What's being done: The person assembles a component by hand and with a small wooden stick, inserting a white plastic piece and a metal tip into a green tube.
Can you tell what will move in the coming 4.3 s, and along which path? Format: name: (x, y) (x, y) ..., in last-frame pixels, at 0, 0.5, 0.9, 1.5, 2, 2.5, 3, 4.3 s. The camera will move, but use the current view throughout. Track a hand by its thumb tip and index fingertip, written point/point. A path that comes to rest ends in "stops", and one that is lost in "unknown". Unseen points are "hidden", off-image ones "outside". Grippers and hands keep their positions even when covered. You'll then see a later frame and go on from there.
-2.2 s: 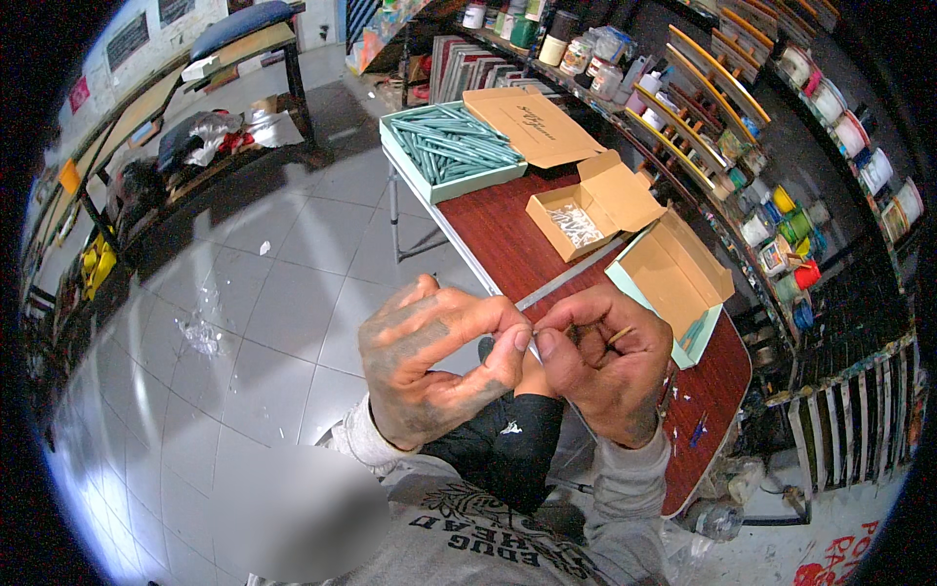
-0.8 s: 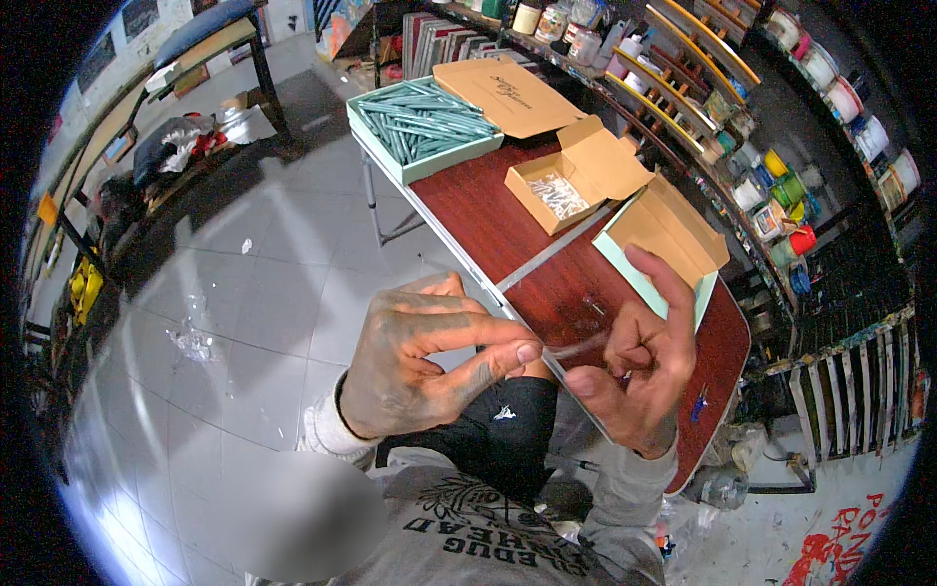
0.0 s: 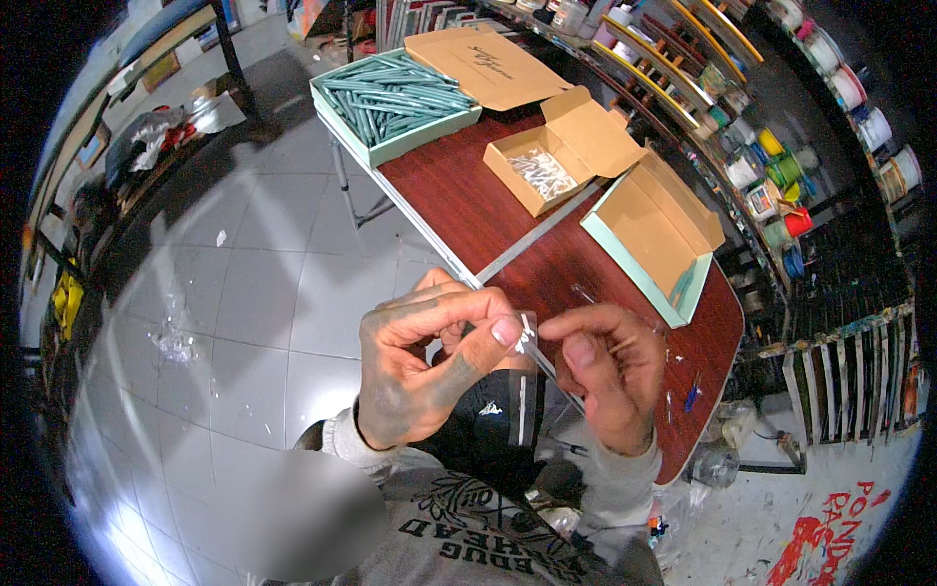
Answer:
clear plastic sleeve with white print: (523, 384) (512, 385) (500, 383) (490, 373) (486, 377) (481, 377) (471, 379) (370, 391)
small wooden stick: hidden (609, 315) (613, 315) hidden hidden (607, 308) (598, 304) (488, 289)
left hand: (515, 332)/(510, 322) (507, 344)/(503, 330) (508, 340)/(496, 334) (499, 339)/(492, 320) (490, 345)/(488, 326) (496, 344)/(492, 326) (481, 336)/(470, 320) (376, 331)/(370, 321)
right hand: (564, 349)/(548, 336) (544, 330)/(534, 323) (534, 334)/(537, 322) (537, 348)/(538, 329) (530, 340)/(535, 329) (531, 336)/(532, 328) (518, 338)/(522, 330) (407, 330)/(405, 329)

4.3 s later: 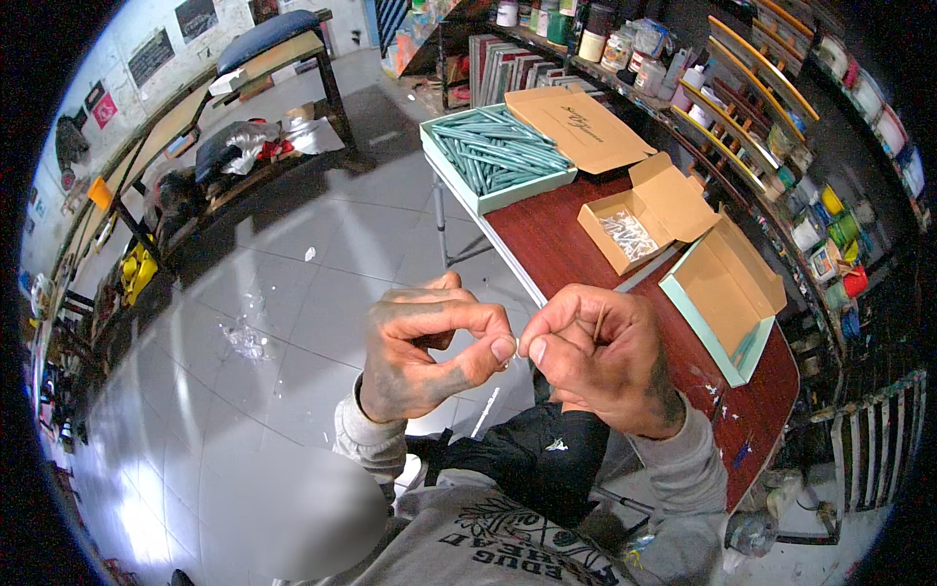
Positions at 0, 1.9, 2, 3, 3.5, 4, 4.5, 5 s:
clear plastic sleeve with white print: (493, 396) (504, 392) (504, 393) (501, 401) (499, 402) (500, 404) (503, 407) (513, 400)
small wooden stick: (599, 325) (537, 320) (534, 323) (535, 328) (529, 335) (531, 332) (534, 332) (563, 317)
left hand: (504, 350)/(500, 341) (478, 329)/(476, 314) (478, 329)/(477, 314) (476, 336)/(472, 322) (474, 335)/(471, 322) (476, 337)/(472, 324) (475, 340)/(475, 326) (485, 336)/(485, 323)
right hand: (537, 349)/(531, 350) (531, 327)/(546, 306) (528, 330)/(543, 309) (531, 334)/(548, 311) (522, 340)/(542, 319) (525, 337)/(544, 317) (524, 339)/(545, 315) (568, 321)/(559, 306)

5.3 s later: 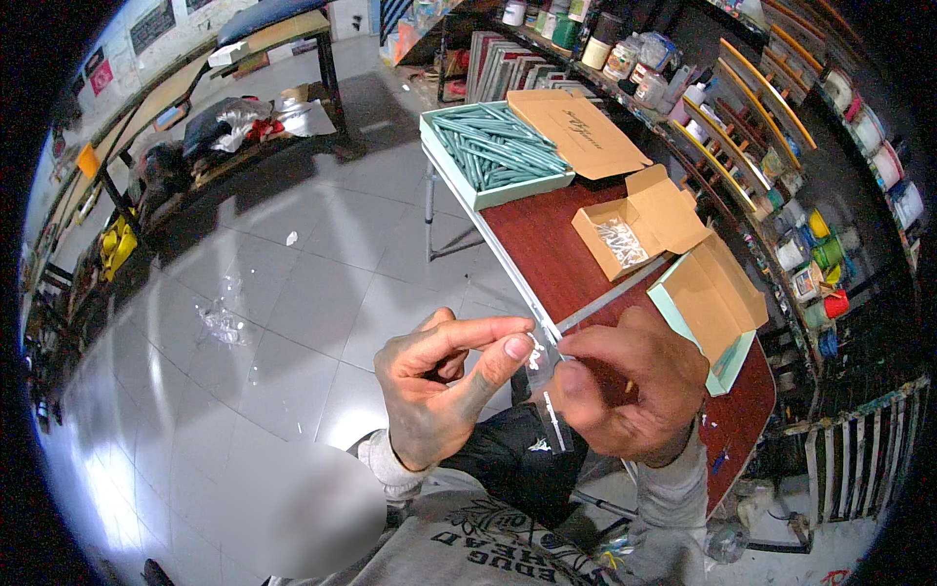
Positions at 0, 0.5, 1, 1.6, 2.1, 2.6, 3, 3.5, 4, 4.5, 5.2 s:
clear plastic sleeve with white print: (548, 393) (562, 398) (557, 402) (554, 409) (572, 334) (597, 349) (603, 352) (605, 349) (592, 369) (595, 361) (610, 309)
small wooden stick: (630, 385) (633, 378) hidden hidden hidden (657, 374) (659, 366) (654, 378) (643, 392) (655, 372) hidden
left hand: (518, 350)/(510, 324) (542, 358)/(535, 334) (550, 378)/(531, 272) (557, 386)/(554, 279) (560, 367)/(555, 356) (587, 363)/(581, 338) (587, 368)/(587, 343) (588, 366)/(585, 344) (577, 352)/(570, 333) (576, 339)/(573, 329) (582, 300)/(586, 300)
right hand: (577, 369)/(579, 349) (567, 358)/(577, 337) (594, 360)/(595, 345) (588, 369)/(589, 359) (589, 326)/(593, 317) (613, 346)/(614, 339) (613, 351)/(617, 350) (598, 358)/(619, 350) (585, 368)/(612, 350) (613, 356)/(631, 339) (650, 314)/(642, 328)

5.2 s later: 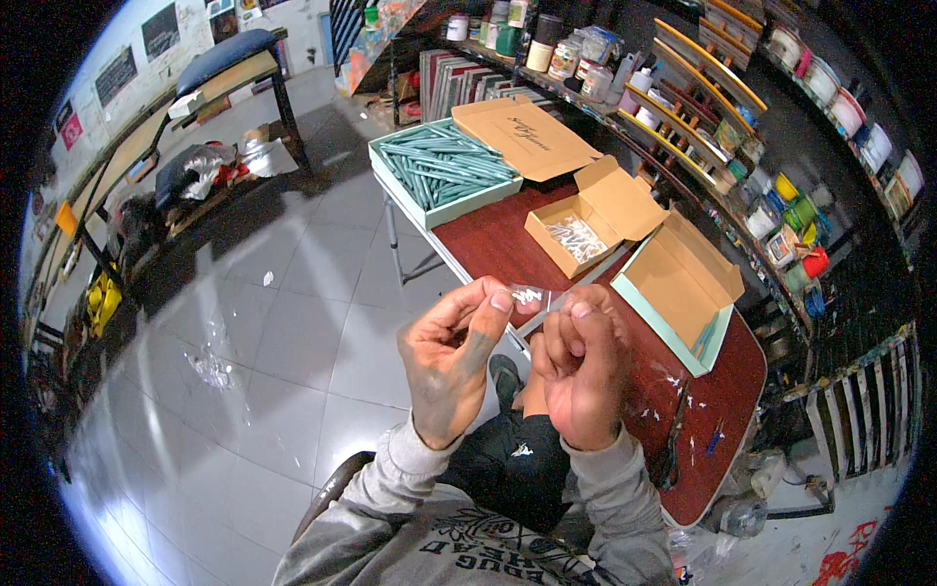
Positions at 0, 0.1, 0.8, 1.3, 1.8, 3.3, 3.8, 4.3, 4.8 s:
clear plastic sleeve with white print: (539, 300) (563, 296) (600, 337) (609, 329) (617, 334) hidden (560, 474) (540, 536) (516, 522)
green pen-shaped tube: hidden hidden hidden hidden hidden (702, 292) (570, 440) (547, 510) (523, 499)
left hand: (506, 295)/(515, 295) (530, 288)/(537, 291) (599, 314)/(592, 312) (600, 318)/(600, 321) (599, 321)/(604, 321) (717, 281)/(712, 275) (572, 427)/(569, 413) (477, 534)/(475, 504) (517, 470)/(512, 460)
right hand: (581, 299)/(577, 315) (592, 294)/(586, 315) (609, 345)/(629, 314) (617, 349)/(626, 343) (627, 352)/(641, 346) (737, 440)/(741, 433) (563, 484)/(565, 475) (538, 542)/(535, 536) (517, 531)/(513, 528)

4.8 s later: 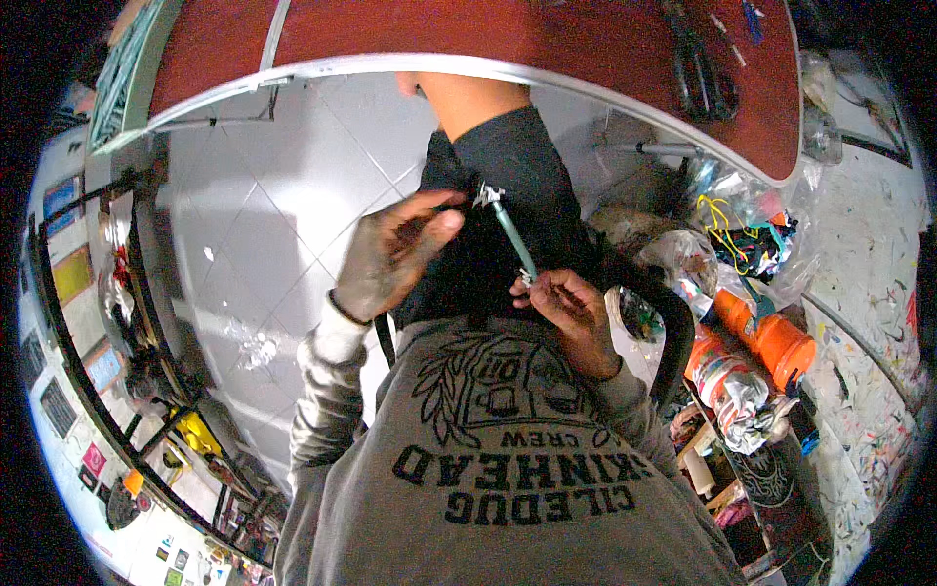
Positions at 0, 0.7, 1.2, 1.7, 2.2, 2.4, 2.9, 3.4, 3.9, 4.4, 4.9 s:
clear plastic sleeve with white print: (527, 280) (520, 303) (531, 311) (529, 303) (525, 297) (526, 298) (525, 298) (527, 298) stops
green pen-shaped tube: (514, 239) (523, 275) (521, 281) (519, 273) (518, 270) (517, 270) (517, 272) stops
left hand: (456, 220)/(451, 202) (514, 247)/(517, 234) (513, 258)/(514, 249) (505, 249)/(513, 239) (507, 252)/(514, 243) (506, 254)/(512, 245) (511, 263)/(512, 249) stops
right hand: (537, 293)/(530, 289) (534, 319)/(538, 309) (531, 304)/(534, 293) (528, 293)/(528, 287) (525, 292)/(526, 284) (525, 292)/(525, 287) (524, 291)/(525, 286) (526, 290)/(532, 297) (524, 292)/(539, 300) (525, 290)/(539, 301) (530, 287)/(541, 296)

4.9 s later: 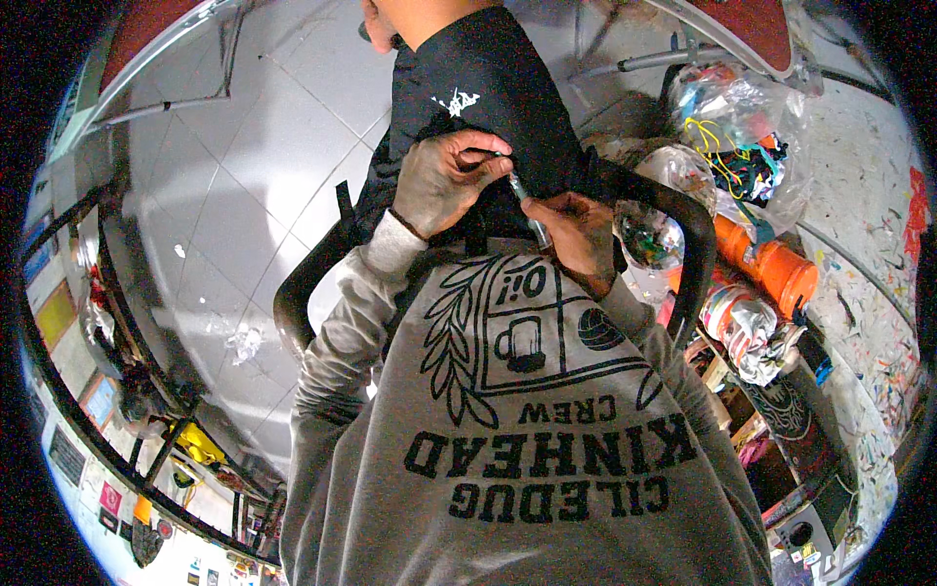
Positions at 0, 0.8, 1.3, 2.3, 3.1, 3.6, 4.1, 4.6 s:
clear plastic sleeve with white print: (529, 211) (532, 214) (532, 214) (528, 206) (538, 193) (551, 190) (550, 187) (545, 179)
green pen-shaped tube: (517, 188) (522, 192) (522, 195) (518, 191) (528, 177) (539, 170) (538, 167) (530, 161)
left hand: (506, 166)/(505, 154) (524, 182)/(498, 156) (521, 177)/(501, 159) (518, 173)/(508, 155) (550, 197)/(548, 191) (562, 184)/(564, 190) (562, 175)/(563, 182) (559, 197)/(560, 190)
right hand: (525, 202)/(539, 213) (528, 209)/(538, 213) (529, 216)/(539, 218) (542, 235)/(554, 234) (558, 232)/(559, 234) (569, 234)/(567, 233) (574, 236)/(568, 238) (575, 239)/(571, 237)

